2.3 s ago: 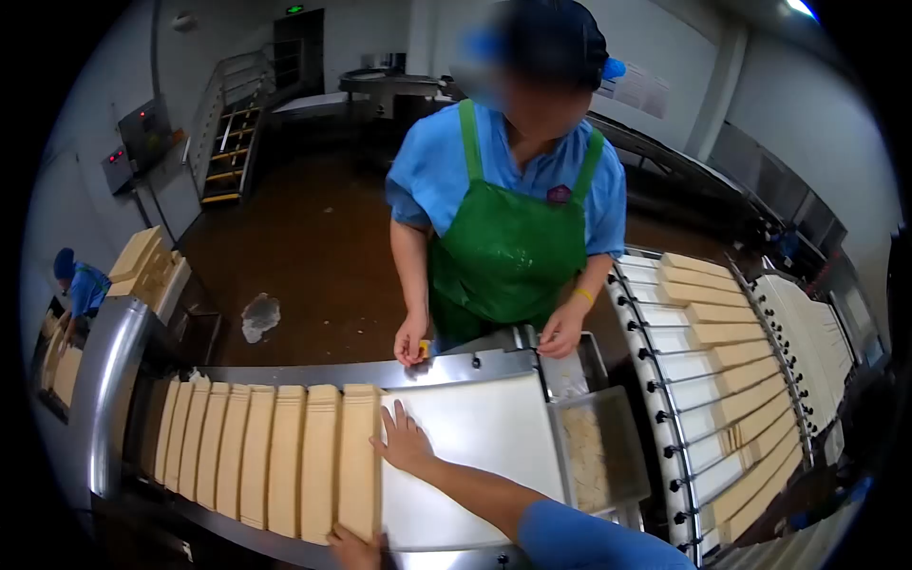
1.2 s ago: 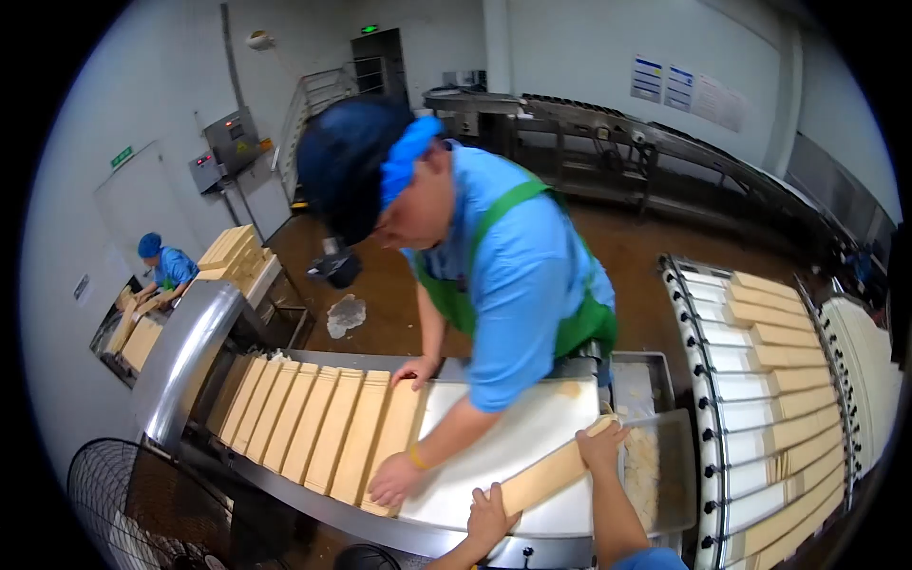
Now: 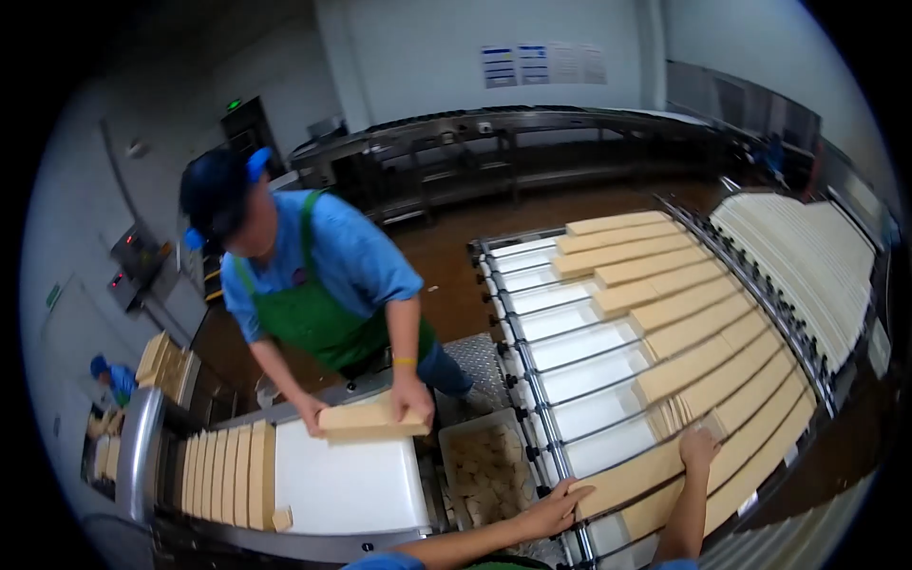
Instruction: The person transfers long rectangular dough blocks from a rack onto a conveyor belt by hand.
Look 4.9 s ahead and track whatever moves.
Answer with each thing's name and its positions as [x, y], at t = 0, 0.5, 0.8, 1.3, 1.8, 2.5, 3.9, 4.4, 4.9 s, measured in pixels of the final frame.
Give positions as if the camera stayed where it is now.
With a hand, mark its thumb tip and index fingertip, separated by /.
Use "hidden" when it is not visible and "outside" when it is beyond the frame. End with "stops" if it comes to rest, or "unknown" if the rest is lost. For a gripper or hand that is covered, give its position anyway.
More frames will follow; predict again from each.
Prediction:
long tan wafer block: [637, 473] [643, 472] [674, 452] stops
long tan wafer block: [261, 475] [261, 475] [261, 475] [276, 474] [277, 472] [342, 467] [631, 350] [626, 355] [626, 355]
left hand: [572, 512]/[593, 486] [535, 484]/[536, 452] [383, 482]/[363, 465] [276, 520]/[250, 519] [281, 509]/[257, 507] [329, 502]/[307, 481] [521, 391]/[516, 369] [435, 537]/[439, 520] [420, 555]/[431, 543]
right hand: [690, 430]/[702, 433] [666, 422]/[696, 409] [538, 437]/[556, 407] [351, 467]/[353, 444] [259, 443]/[264, 421] [350, 428]/[375, 406] [538, 392]/[537, 373] [526, 399]/[530, 385] [504, 436]/[506, 426]

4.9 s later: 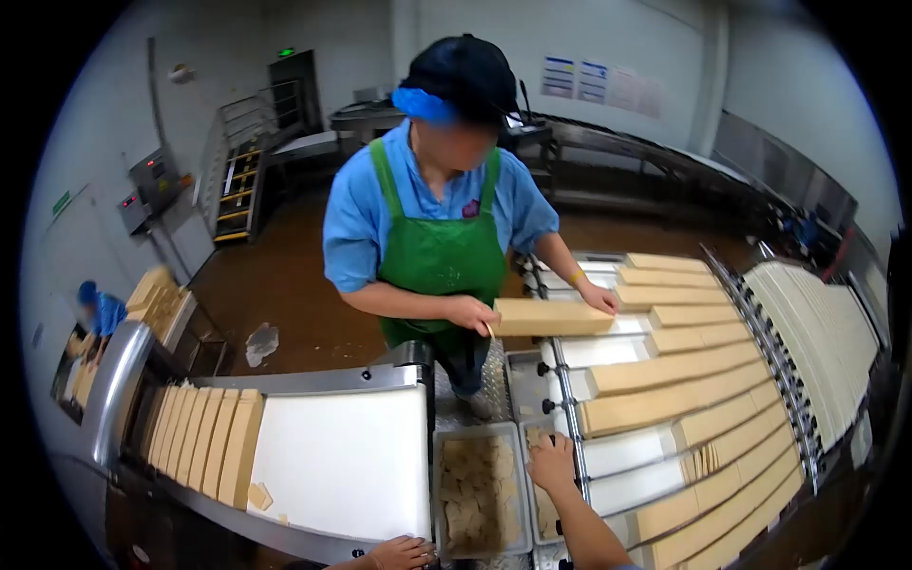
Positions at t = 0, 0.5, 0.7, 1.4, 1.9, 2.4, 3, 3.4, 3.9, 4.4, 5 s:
long tan wafer block: [221, 445] [221, 445] [221, 445] [221, 445] [221, 445] [221, 445] [221, 445] [221, 445] [221, 445] [276, 452] [282, 461]
small wafer scrap: [259, 496] [259, 496] [259, 496] [259, 496] [332, 496] [418, 493] [431, 495] hidden hidden hidden hidden
left hand: outside/[435, 561] outside/[434, 556] outside/[434, 557] [314, 500]/[290, 488] [351, 510]/[346, 503] [440, 544]/[441, 535] [443, 549]/[443, 536] [441, 548]/[439, 536] [360, 522]/[355, 503] [257, 505]/[227, 494] [261, 496]/[235, 487]
right hand: [532, 462]/[535, 452] [535, 454]/[538, 454] [533, 457]/[537, 455] [531, 455]/[534, 452] [538, 453]/[542, 449] [546, 453]/[551, 445] [544, 456]/[548, 450] [541, 455]/[545, 448] [531, 455]/[535, 451] [335, 458]/[343, 431] [240, 411]/[254, 391]

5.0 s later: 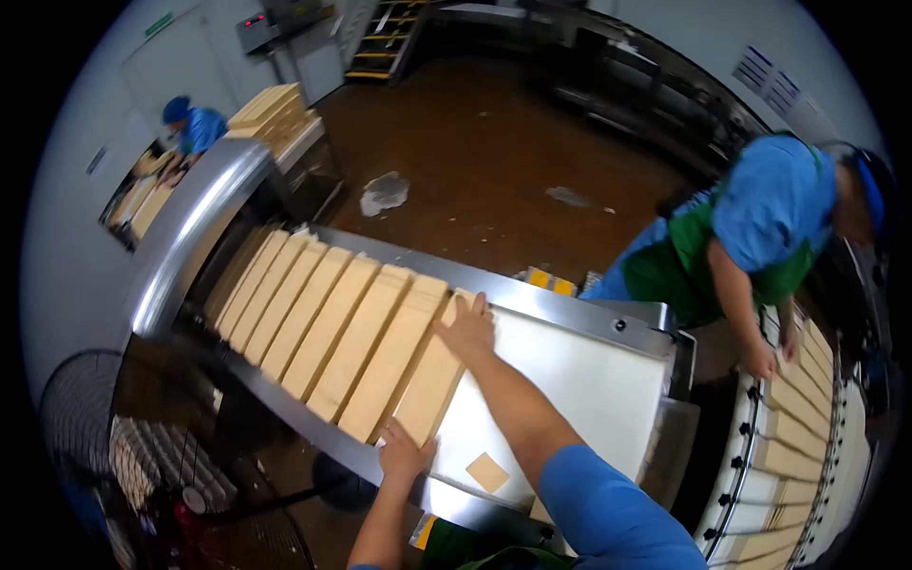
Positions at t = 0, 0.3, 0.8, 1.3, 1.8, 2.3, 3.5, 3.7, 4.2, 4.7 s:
long tan wafer block: [435, 373] [553, 410] [746, 488] [776, 524] [781, 523] [753, 515] hidden hidden hidden hidden
long tan wafer block: [359, 343] [359, 343] [359, 343] [359, 343] [359, 343] [359, 343] [423, 363] [424, 362] [421, 363] [607, 427]
left hand: [433, 443]/[389, 421] [480, 467]/[453, 435] [652, 496]/[661, 461] [734, 536]/[753, 511] [740, 529]/[755, 509] [733, 518]/[752, 499] [408, 430]/[362, 408] [415, 427]/[370, 407] [420, 428]/[373, 405] [535, 468]/[523, 431]
right hand: [440, 322]/[466, 295] [548, 368]/[584, 344] [735, 464]/[751, 471] [775, 508]/[768, 515] [779, 510]/[778, 514] [780, 504]/[782, 517] [598, 412]/[623, 382] [576, 316]/[613, 296] [421, 313]/[446, 287] [613, 386]/[648, 380]

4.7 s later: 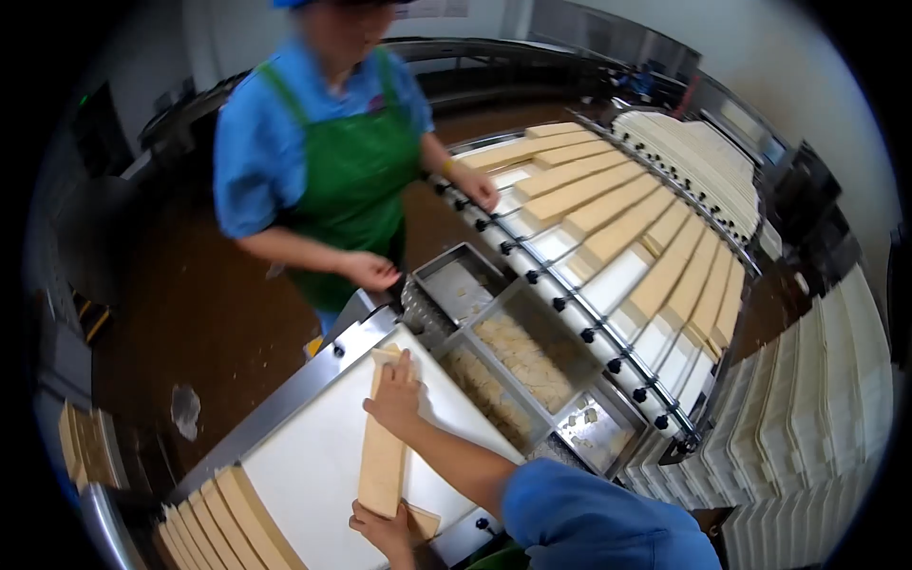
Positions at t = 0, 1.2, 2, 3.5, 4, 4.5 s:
long tan wafer block: [383, 445] [634, 265] [669, 259] stops
left hand: [399, 507]/[356, 500] [603, 304]/[603, 277] [725, 491]/[734, 442] [754, 534]/[790, 481] [744, 529]/[780, 464] [738, 519]/[782, 416]
right hand: [366, 405]/[389, 366] [641, 243]/[648, 243] [761, 391]/[728, 391] [784, 390]/[793, 354] [787, 370]/[782, 326] [776, 358]/[770, 328]

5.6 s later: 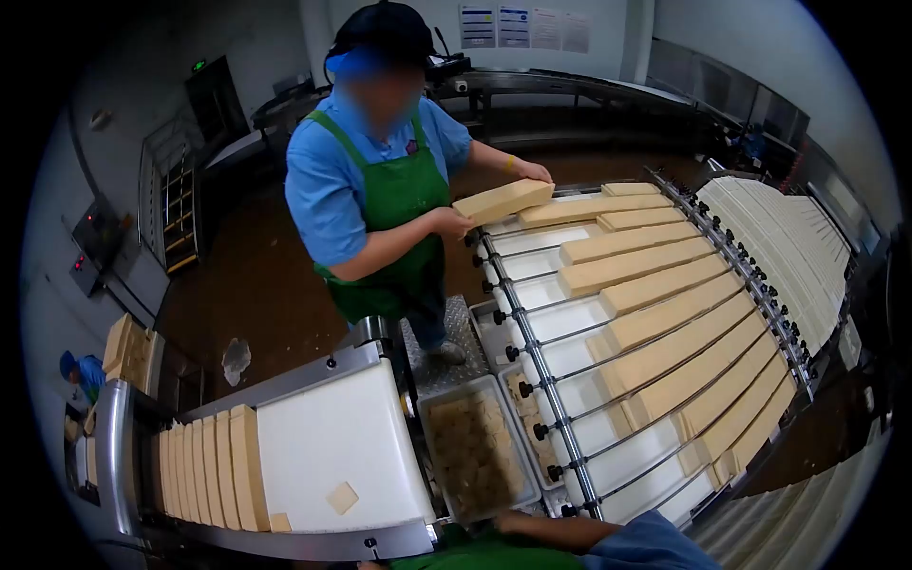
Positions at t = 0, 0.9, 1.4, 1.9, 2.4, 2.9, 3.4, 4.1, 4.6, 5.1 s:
long tan wafer block: [248, 467] [248, 467] [251, 466] [246, 464] [310, 453] [423, 464] [634, 545] [678, 512] [684, 495] hidden
left hand: [402, 538]/[390, 539] [352, 493]/[334, 491] [287, 524]/[257, 519] [280, 517]/[250, 512] [321, 516]/[293, 491] [384, 509]/[361, 477] outside/[601, 566] [633, 557]/[649, 534] [592, 503]/[607, 471] [369, 486]/[341, 471]
right hand: [488, 528]/[493, 526] [502, 377]/[543, 344] [321, 446]/[330, 428] [237, 428]/[243, 405] [307, 410]/[327, 384] [470, 427]/[512, 412] [693, 486]/[699, 489] [730, 456]/[735, 452] [718, 436]/[737, 432] [537, 440]/[551, 409]

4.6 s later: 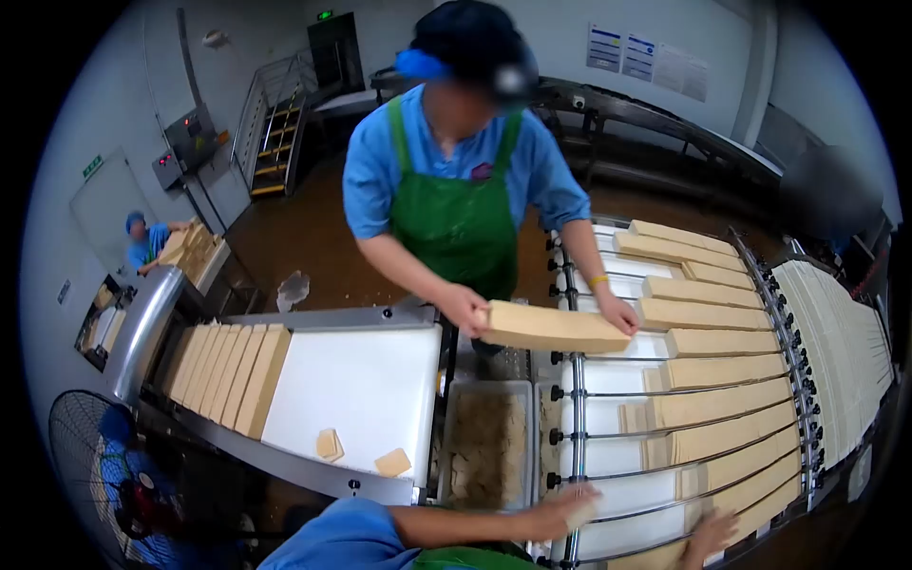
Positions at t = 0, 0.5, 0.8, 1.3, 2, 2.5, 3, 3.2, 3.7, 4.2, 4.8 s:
long tan wafer block: [658, 557] hidden hidden hidden [701, 552] [701, 552] [701, 552] [701, 552] [701, 552] hidden hidden
long tan wafer block: [264, 379] [264, 379] [264, 379] [268, 371] [294, 376] [409, 398] [606, 539] [627, 538] [662, 525] [644, 529] hidden
left hand: [573, 523]/[600, 496] [376, 431]/[356, 408] [284, 436]/[256, 426] [271, 424]/[247, 413] [286, 432]/[265, 411] [366, 434]/[350, 402] [523, 560]/[558, 536] [546, 569]/[579, 548] [584, 549]/[617, 538] [527, 479]/[543, 447] [437, 430]/[434, 398]
right hand: [714, 509]/[732, 512] [548, 442]/[572, 418] [444, 384]/[458, 362] [308, 377]/[317, 354] [294, 345]/[317, 326] [440, 374]/[480, 369] [675, 515]/[683, 526] [689, 509]/[688, 518] [706, 507]/[725, 507] [710, 477]/[731, 478] [578, 426]/[605, 409]

